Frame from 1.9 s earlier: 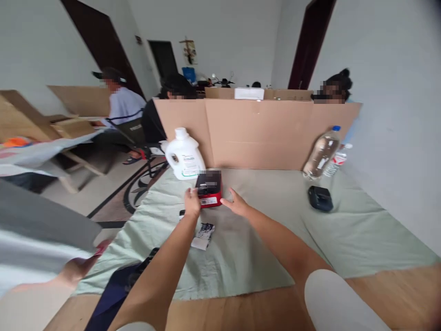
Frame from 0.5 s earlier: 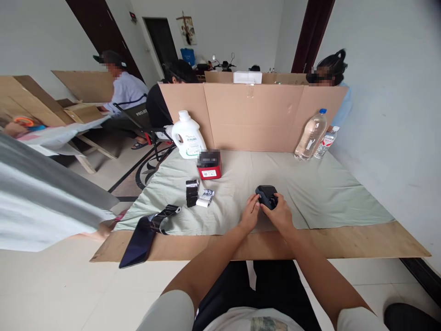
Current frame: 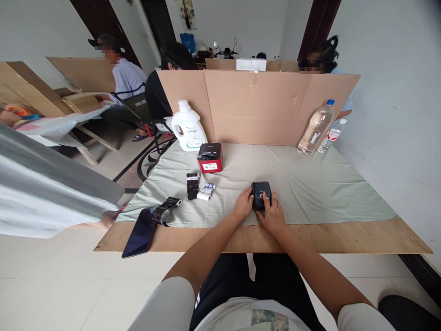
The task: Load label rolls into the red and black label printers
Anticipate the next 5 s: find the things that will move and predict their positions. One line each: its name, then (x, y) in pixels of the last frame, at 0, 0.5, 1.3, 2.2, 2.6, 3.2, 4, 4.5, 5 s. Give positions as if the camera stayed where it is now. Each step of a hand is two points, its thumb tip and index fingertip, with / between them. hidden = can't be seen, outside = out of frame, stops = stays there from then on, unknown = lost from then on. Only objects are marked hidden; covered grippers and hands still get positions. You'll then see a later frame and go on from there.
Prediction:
black label roll with white-edged tail: hidden hidden hidden hidden hidden hidden (215, 211) (196, 221) (196, 221)
left hand: (254, 195)/(255, 189) (252, 192)/(253, 182) (252, 193)/(255, 181) (251, 189)/(253, 185) (262, 190)/(264, 187) (263, 192)/(266, 188) (218, 209)/(222, 203) (204, 198)/(199, 192) (213, 202)/(209, 196)
right hand: (259, 210)/(263, 193) (257, 208)/(262, 194) (257, 207)/(262, 194) (257, 201)/(266, 180) (261, 207)/(270, 188) stops

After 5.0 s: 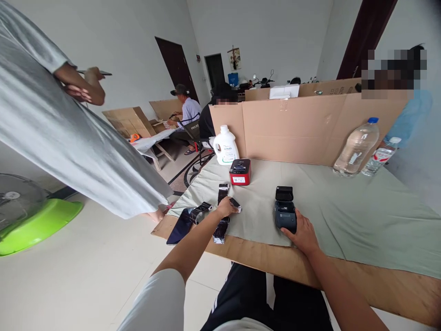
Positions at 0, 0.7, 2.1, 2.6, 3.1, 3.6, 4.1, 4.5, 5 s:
small black label printer: (285, 212) (285, 213) (285, 211) (288, 215) (287, 214) (288, 213) (286, 212) (289, 207) (342, 187)
white label roll with dark print: (235, 204) (289, 202) (285, 205) hidden hidden hidden hidden hidden hidden
left hand: (238, 212)/(236, 205) (289, 205)/(291, 201) (281, 192)/(281, 186) (284, 214)/(288, 207) (284, 222)/(283, 205) (284, 222)/(286, 206) (273, 209)/(272, 203) (279, 219)/(280, 212) (286, 235)/(291, 221)
right hand: (283, 226)/(296, 207) (282, 227)/(295, 208) (285, 228)/(286, 213) (285, 228)/(287, 213) (283, 227)/(297, 207) (283, 226)/(294, 209) (279, 221)/(295, 204) (282, 215)/(296, 199) (331, 191)/(354, 184)

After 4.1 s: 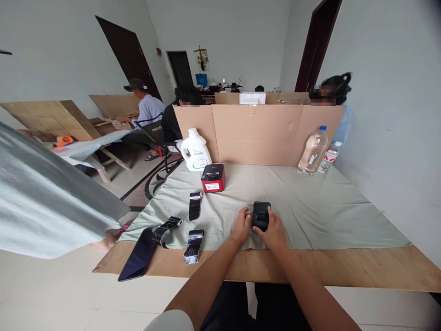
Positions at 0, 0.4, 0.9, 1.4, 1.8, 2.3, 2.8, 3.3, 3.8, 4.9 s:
red and black label printer: (214, 178) (214, 178) (214, 178) (214, 178) (213, 179) (228, 179) (261, 209) stops
small black label printer: (261, 215) (264, 210) (306, 185) stops
left hand: (248, 215)/(248, 207) (254, 223)/(255, 216) (263, 238)/(266, 223) (253, 222)/(254, 215) (199, 178)/(198, 180) unknown
right hand: (255, 225)/(269, 207) (258, 219)/(269, 201) (297, 190)/(313, 181) (258, 214)/(260, 204) (224, 190)/(228, 184) (234, 187)/(232, 182) (272, 222)/(270, 211) (271, 211)/(265, 213) (267, 218)/(268, 208) (274, 218)/(274, 207)

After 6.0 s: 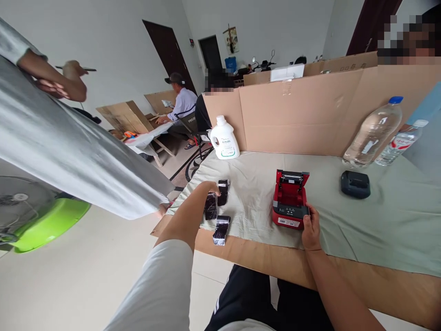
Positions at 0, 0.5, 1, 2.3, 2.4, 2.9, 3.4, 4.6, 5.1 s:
red and black label printer: (289, 204) (290, 204) (292, 204) (294, 201) (294, 201) (293, 203) (291, 203) (290, 203) (273, 181)
black printed label roll: (223, 191) (224, 193) (294, 199) (287, 201) (286, 201) (287, 199) (290, 200) hidden hidden
left hand: (225, 188)/(220, 183) (231, 181)/(226, 180) (301, 198)/(295, 198) (296, 197)/(287, 198) (288, 199)/(288, 200) (286, 199)/(287, 195) (287, 177)/(290, 168) (283, 209)/(282, 195) (264, 187)/(257, 173)
right hand: (307, 215)/(307, 204) (306, 215)/(307, 204) (300, 218)/(307, 204) (294, 219)/(288, 214) (295, 219)/(290, 214) (292, 213)/(290, 208) (297, 216)/(292, 211) (290, 218)/(301, 200) (275, 197)/(288, 178)

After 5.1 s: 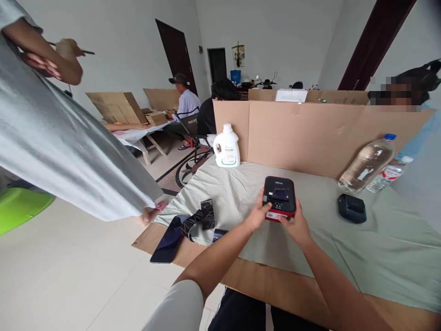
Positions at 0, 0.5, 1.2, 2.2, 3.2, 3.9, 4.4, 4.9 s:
red and black label printer: (279, 198) (239, 181) stops
small black label printer: (351, 208) (351, 208) (353, 209) (297, 225) (292, 229) stops
left hand: (269, 203)/(262, 187) (233, 180)/(230, 172) (299, 260)/(305, 243) (290, 272)/(299, 264) (282, 222)/(283, 220) (283, 224)/(286, 214) stops
right hand: (279, 215)/(294, 197) (240, 192)/(249, 176) (345, 214)/(364, 208) (291, 233)/(307, 221) (297, 229)/(294, 230) (298, 227)/(298, 226) (301, 227)/(298, 226) (305, 214)/(302, 209)

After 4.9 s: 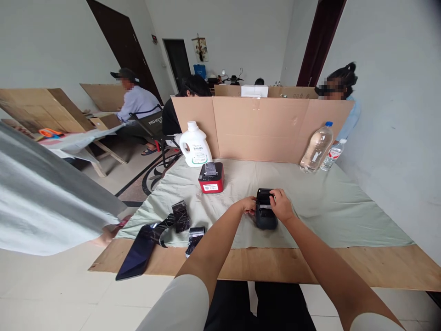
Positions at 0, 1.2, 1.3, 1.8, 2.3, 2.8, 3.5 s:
white label roll with dark print: hidden hidden hidden (263, 198) (209, 219) stops
black label roll with white-edged tail: (195, 239) (195, 239) (195, 239) (195, 239) (195, 239) (196, 247) (267, 208)
left hand: (256, 210)/(258, 203) (271, 208)/(269, 205) (272, 208)/(269, 204) (262, 202)/(263, 195) (208, 214)/(209, 207) (197, 240)/(202, 230) (269, 207)/(271, 201)
right hand: (272, 196)/(269, 193) (262, 228)/(274, 206) (262, 229)/(275, 206) (262, 229)/(274, 205) (262, 228)/(274, 205) (262, 227)/(274, 205) (269, 224)/(270, 212)

